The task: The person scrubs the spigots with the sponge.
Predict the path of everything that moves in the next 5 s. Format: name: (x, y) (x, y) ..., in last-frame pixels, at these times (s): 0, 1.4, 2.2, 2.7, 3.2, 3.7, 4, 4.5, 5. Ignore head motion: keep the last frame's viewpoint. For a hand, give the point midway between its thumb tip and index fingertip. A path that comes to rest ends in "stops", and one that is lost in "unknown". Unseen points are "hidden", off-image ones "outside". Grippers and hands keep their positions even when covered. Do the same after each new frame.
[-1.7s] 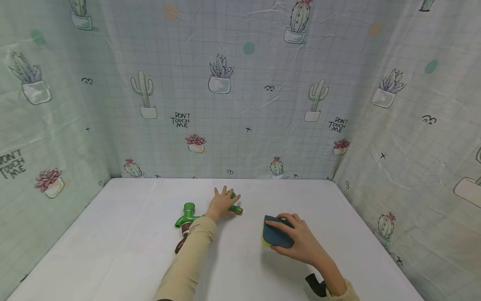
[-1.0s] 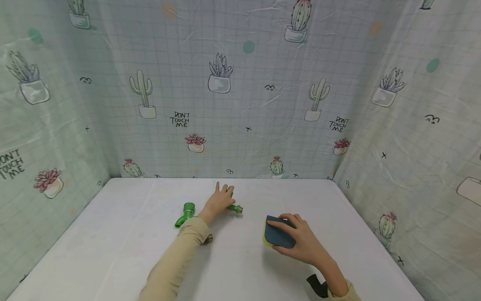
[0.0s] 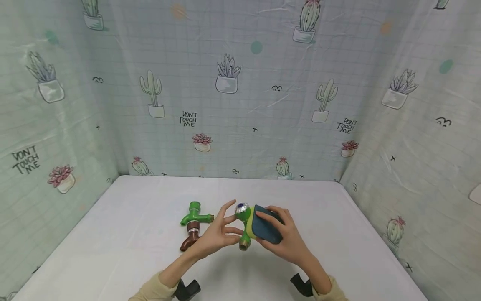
green spigot: (245, 224) (236, 220) (236, 229) (238, 227) stops
blue and yellow sponge: (265, 225) (249, 237) (252, 233) (265, 219) (267, 215) (263, 221) (254, 233) (257, 227) (265, 220)
left hand: (237, 219) (230, 216) stops
right hand: (256, 227) (242, 245) (247, 240) (257, 224) (258, 224) (256, 229) (249, 240) (251, 235) (257, 228)

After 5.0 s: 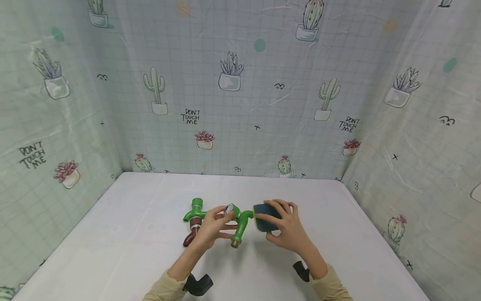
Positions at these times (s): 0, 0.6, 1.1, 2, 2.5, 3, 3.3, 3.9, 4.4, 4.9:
green spigot: (241, 222) (240, 221) (239, 219) (242, 218) (248, 212) (240, 216) (244, 222) (242, 229) (244, 230) (243, 225)

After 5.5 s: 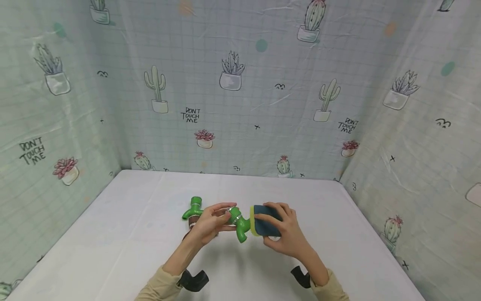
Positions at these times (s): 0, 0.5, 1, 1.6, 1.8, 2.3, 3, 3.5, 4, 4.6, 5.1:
blue and yellow sponge: (265, 221) (261, 224) (276, 210) (275, 212) (270, 210) (272, 215) (276, 213) (273, 213) (264, 223) (271, 217) (260, 209)
right hand: (257, 228) (252, 230) (267, 216) (267, 217) (266, 215) (267, 223) (270, 216) (266, 216) (258, 225) (264, 220) (253, 211)

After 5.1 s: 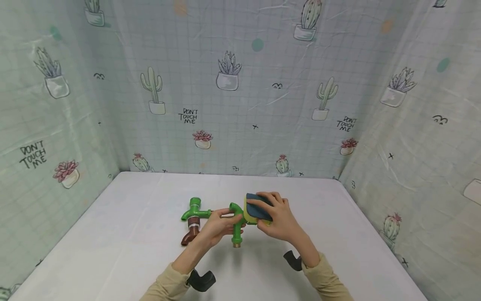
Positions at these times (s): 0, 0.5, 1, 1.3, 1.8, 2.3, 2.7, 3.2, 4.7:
blue and yellow sponge: (258, 209) (258, 224) (258, 221) (268, 218) (268, 219) (267, 222) (261, 211) (256, 219) (265, 217)
right hand: (251, 212) (253, 229) (252, 228) (261, 225) (262, 226) (261, 228) (254, 216) (245, 227) (256, 219)

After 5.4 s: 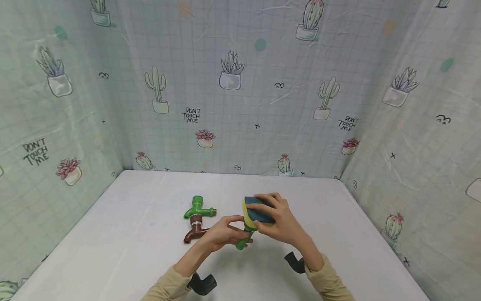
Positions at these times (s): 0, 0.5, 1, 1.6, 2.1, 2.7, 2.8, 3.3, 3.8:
green spigot: (246, 236) (246, 227) (244, 225) (243, 224) (240, 225) (239, 222) (239, 222) (239, 207) (240, 207)
blue and yellow sponge: (258, 211) (264, 206) (267, 207) (263, 214) (277, 209) (278, 213) (282, 213) (290, 214) (287, 212)
left hand: (248, 228) (245, 226) (244, 223) (242, 219) (234, 217) (232, 216) (231, 215) (234, 203) (235, 204)
right hand: (250, 214) (255, 209) (259, 209) (254, 216) (267, 214) (270, 218) (273, 218) (283, 217) (279, 215)

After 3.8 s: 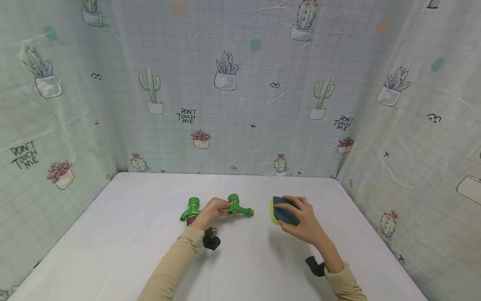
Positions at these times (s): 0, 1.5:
blue and yellow sponge: (284, 212) (273, 215)
left hand: (232, 205) (218, 202)
right hand: (276, 215) (265, 219)

